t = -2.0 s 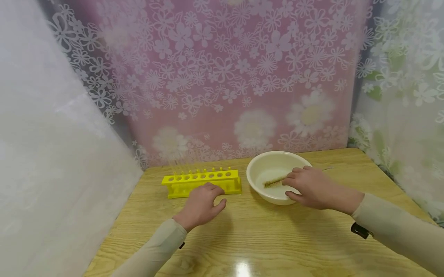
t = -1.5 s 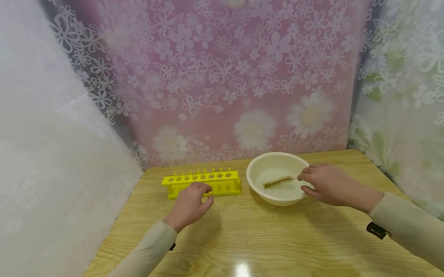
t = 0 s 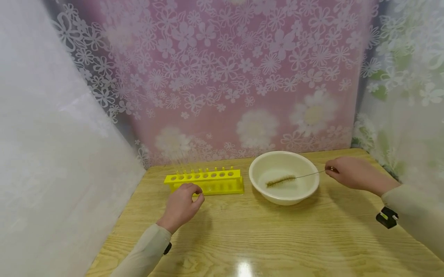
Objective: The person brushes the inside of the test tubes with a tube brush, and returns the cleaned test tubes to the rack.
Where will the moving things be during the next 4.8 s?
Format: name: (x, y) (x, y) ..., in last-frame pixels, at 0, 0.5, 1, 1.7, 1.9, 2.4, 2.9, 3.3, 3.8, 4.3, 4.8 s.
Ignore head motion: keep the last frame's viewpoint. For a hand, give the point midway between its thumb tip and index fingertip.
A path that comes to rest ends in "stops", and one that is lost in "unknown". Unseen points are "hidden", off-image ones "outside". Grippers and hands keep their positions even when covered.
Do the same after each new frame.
wire test tube brush: (299, 176) (299, 173) (299, 170) (300, 161) (300, 161) (301, 162) (301, 162) (303, 162) stops
left hand: (208, 195) (210, 196) (210, 198) (206, 191) (205, 187) (204, 177) (205, 172) (207, 176) (208, 174) (210, 166) (210, 161)
right hand: (328, 174) (324, 167) (323, 161) (326, 153) (328, 153) (329, 153) (329, 154) (332, 154) stops

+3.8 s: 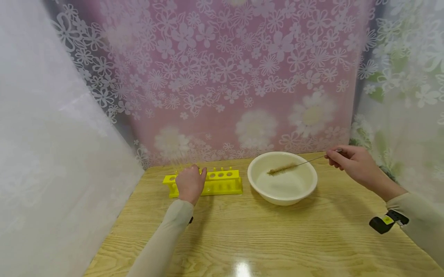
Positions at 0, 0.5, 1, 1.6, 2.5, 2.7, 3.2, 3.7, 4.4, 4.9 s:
wire test tube brush: (302, 163) (303, 162) (304, 162) (304, 160) (307, 155) (308, 154) (309, 153) (308, 155) (303, 157) (304, 157)
clear glass test tube: (196, 158) (197, 155) (199, 151) (209, 153) (234, 170) (235, 170) (231, 174) (232, 173) stops
left hand: (207, 174) (208, 166) (209, 162) (219, 158) (241, 171) (242, 173) (244, 175) (247, 173) stops
right hand: (330, 155) (332, 155) (333, 153) (335, 151) (341, 145) (341, 145) (345, 144) (346, 146) (341, 147) (341, 148)

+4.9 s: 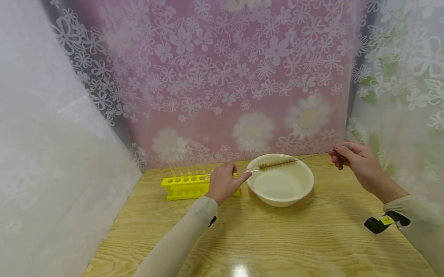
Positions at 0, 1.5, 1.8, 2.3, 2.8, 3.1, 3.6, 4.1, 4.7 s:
wire test tube brush: (300, 158) (302, 161) (300, 161) (292, 168) (280, 171) (274, 172) (264, 174) (260, 175) (257, 176)
clear glass test tube: (232, 174) (234, 174) (234, 174) (236, 176) (237, 177) (237, 177) (245, 177) stops
left hand: (247, 174) (249, 174) (248, 173) (251, 177) (252, 178) (253, 179) (261, 178) stops
right hand: (336, 150) (336, 153) (333, 155) (325, 160) (310, 163) (303, 165) (291, 171) (285, 173) (285, 176)

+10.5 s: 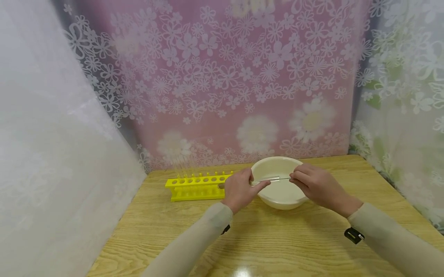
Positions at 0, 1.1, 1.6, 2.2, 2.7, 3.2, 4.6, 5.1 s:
wire test tube brush: (261, 182) (263, 180) (259, 182) (260, 182) (260, 183) (262, 184) (290, 180) (291, 179)
clear glass test tube: (249, 182) (251, 182) (247, 182) (248, 183) (249, 184) (250, 185) (241, 186) (239, 185)
left hand: (265, 183) (267, 183) (263, 183) (264, 185) (265, 187) (264, 188) (255, 187) (254, 186)
right hand: (295, 181) (298, 177) (292, 179) (295, 184) (292, 187) (293, 186) (326, 176) (327, 175)

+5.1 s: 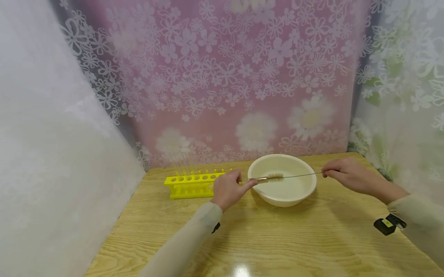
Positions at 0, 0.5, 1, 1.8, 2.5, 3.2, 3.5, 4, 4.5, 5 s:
wire test tube brush: (291, 176) (286, 175) (258, 180) (272, 176) (293, 176) (295, 176) (285, 178) (268, 180) (254, 182) (257, 182)
clear glass test tube: (238, 182) (237, 182) (247, 180) (234, 180) (237, 183) (237, 183) (241, 182) stops
left hand: (253, 184) (252, 183) (263, 182) (249, 183) (252, 185) (252, 184) (256, 184) (258, 184) stops
right hand: (326, 172) (319, 171) (288, 180) (302, 174) (327, 170) (330, 170) (320, 171) (299, 175) (285, 179) (289, 179)

